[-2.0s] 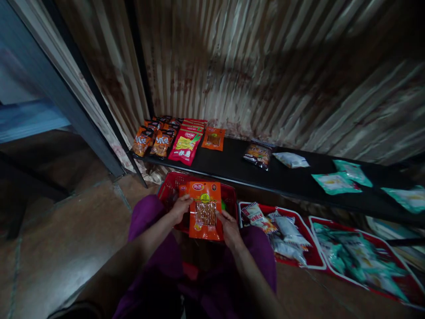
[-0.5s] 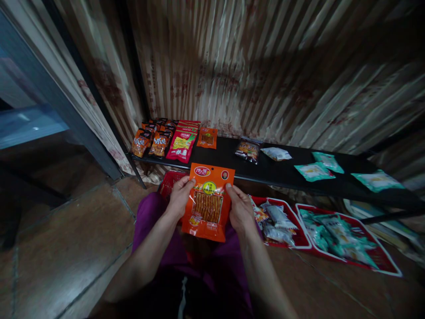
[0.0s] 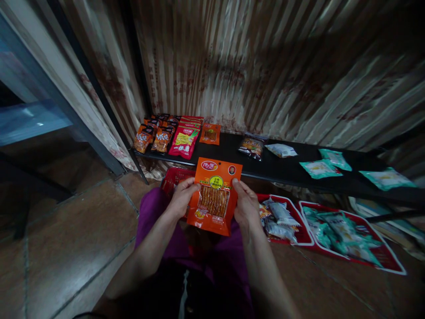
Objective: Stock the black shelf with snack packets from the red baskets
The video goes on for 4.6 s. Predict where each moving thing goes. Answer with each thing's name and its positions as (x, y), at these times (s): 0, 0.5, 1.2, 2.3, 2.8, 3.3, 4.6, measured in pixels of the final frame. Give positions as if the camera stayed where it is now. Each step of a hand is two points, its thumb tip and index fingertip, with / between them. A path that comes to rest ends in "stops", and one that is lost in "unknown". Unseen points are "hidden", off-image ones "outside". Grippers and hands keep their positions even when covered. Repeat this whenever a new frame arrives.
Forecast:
orange snack stick packet: (214, 197) (210, 191) (217, 184) (207, 169) (211, 170) (211, 172) (205, 186)
left hand: (202, 185)/(203, 184) (198, 182)/(199, 181) (204, 191)/(205, 188) (197, 182)/(198, 178) (200, 189)/(202, 178) (201, 188)/(203, 177) (191, 171)/(188, 174)
right hand: (232, 180)/(231, 180) (225, 186)/(224, 185) (232, 178)/(232, 177) (215, 193)/(217, 183) (218, 196)/(221, 185) (220, 195)/(224, 187) (223, 198)/(225, 194)

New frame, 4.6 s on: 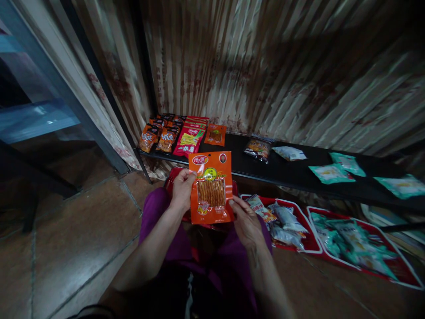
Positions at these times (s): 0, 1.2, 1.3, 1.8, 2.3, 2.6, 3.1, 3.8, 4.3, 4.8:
orange snack stick packet: (211, 188) (215, 195) (214, 194) (208, 182) (214, 176) (215, 178) (209, 179) (218, 197) (218, 196) (219, 192)
left hand: (197, 173)/(194, 175) (204, 185)/(203, 184) (202, 183)/(201, 183) (196, 175)/(192, 175) (200, 174)/(198, 174) (201, 174)/(199, 175) (193, 166)/(208, 165) (203, 177)/(218, 184) (205, 177)/(207, 178) (207, 186)/(207, 184)
right hand: (229, 201)/(231, 197) (233, 180)/(235, 178) (233, 182)/(233, 179) (223, 208)/(224, 204) (230, 205)/(235, 205) (230, 206)/(236, 209) (215, 217)/(211, 200) (239, 174)/(237, 172) (236, 178)/(235, 177) (238, 173)/(239, 174)

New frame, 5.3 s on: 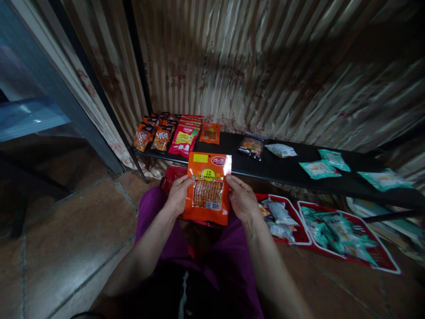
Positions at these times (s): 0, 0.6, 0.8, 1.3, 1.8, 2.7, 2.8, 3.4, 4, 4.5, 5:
orange snack stick packet: (208, 188) (206, 185) (204, 182) (206, 181) (211, 178) (214, 179) (214, 180) (216, 177) (223, 183) (221, 183) (216, 177)
left hand: (198, 178)/(199, 177) (195, 174)/(194, 174) (193, 172)/(191, 172) (196, 174)/(197, 171) (204, 194)/(206, 176) (210, 199)/(211, 178) (211, 201)/(212, 179) (219, 209)/(219, 182) (210, 199)/(217, 189) (211, 194)/(209, 190) (205, 189)/(204, 184)
right hand: (226, 176)/(225, 176) (223, 182)/(222, 182) (220, 192)/(219, 188) (220, 197)/(220, 192) (223, 195)/(225, 191) (226, 199)/(223, 176) (225, 200)/(221, 177) (211, 194)/(215, 179) (229, 189)/(226, 188) (229, 189)/(227, 187) (221, 199)/(224, 184)

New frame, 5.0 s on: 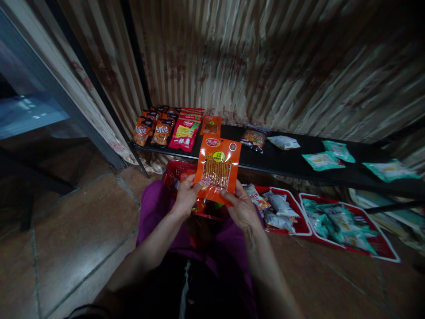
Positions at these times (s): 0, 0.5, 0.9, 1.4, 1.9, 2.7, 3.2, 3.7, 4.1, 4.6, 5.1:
orange snack stick packet: (217, 169) (214, 173) (213, 176) (212, 179) (216, 186) (216, 192) (213, 189) (217, 188) (213, 185) (219, 178) (214, 171)
left hand: (206, 182)/(205, 177) (204, 178)/(203, 177) (203, 180)/(204, 178) (202, 176)/(203, 177) (204, 181)/(206, 182) (204, 178)/(206, 181) (202, 176)/(203, 180) (204, 175)/(204, 179) (202, 174)/(201, 176) (210, 188)/(210, 186) (208, 182)/(207, 180)
right hand: (222, 191)/(225, 176) (222, 196)/(224, 179) (223, 199)/(224, 182) (223, 200)/(223, 184) (231, 180)/(231, 179) (230, 182)/(231, 180) (229, 187)/(230, 186) (231, 190)/(230, 186) (228, 189)/(227, 186) (232, 184)/(234, 182) (226, 195)/(226, 186)

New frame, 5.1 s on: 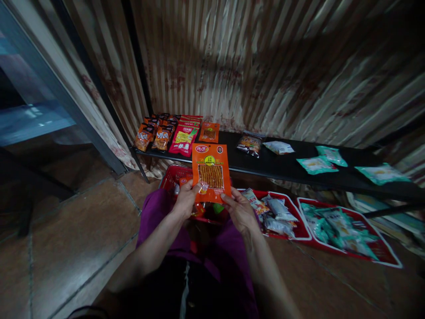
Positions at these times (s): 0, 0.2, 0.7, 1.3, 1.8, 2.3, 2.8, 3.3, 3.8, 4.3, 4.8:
orange snack stick packet: (211, 173) (212, 174) (214, 183) (214, 183) (212, 178) (217, 154) (214, 135) (212, 133) stops
left hand: (205, 183)/(204, 182) (207, 187)/(207, 183) (206, 196)/(206, 190) (205, 190)/(205, 189) (205, 182)/(205, 181) (207, 162)/(204, 154) (206, 148)/(207, 142) (205, 145)/(208, 139) (204, 147)/(208, 140) (205, 148)/(208, 142) (208, 148)/(209, 142)
right hand: (222, 195)/(222, 188) (222, 196)/(223, 189) (224, 194)/(225, 192) (225, 192)/(225, 190) (221, 186)/(220, 185) (223, 159)/(224, 159) (219, 141)/(219, 140) (218, 139)/(216, 137) (217, 140)/(215, 141) (217, 140)/(218, 142) (217, 139)/(219, 136)

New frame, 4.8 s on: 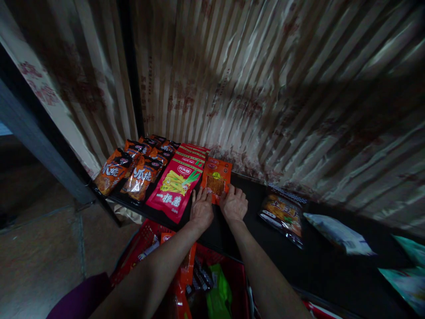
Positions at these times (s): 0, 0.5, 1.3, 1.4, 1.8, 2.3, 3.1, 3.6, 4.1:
orange snack stick packet: (177, 295) (177, 295) outside outside (176, 313) (174, 295) outside outside hidden
left hand: (209, 205)/(212, 193) (211, 203)/(211, 192) outside/(174, 318) outside unknown
right hand: (225, 192)/(229, 186) (218, 193)/(220, 186) (185, 307)/(179, 303) (186, 301)/(179, 295) unknown

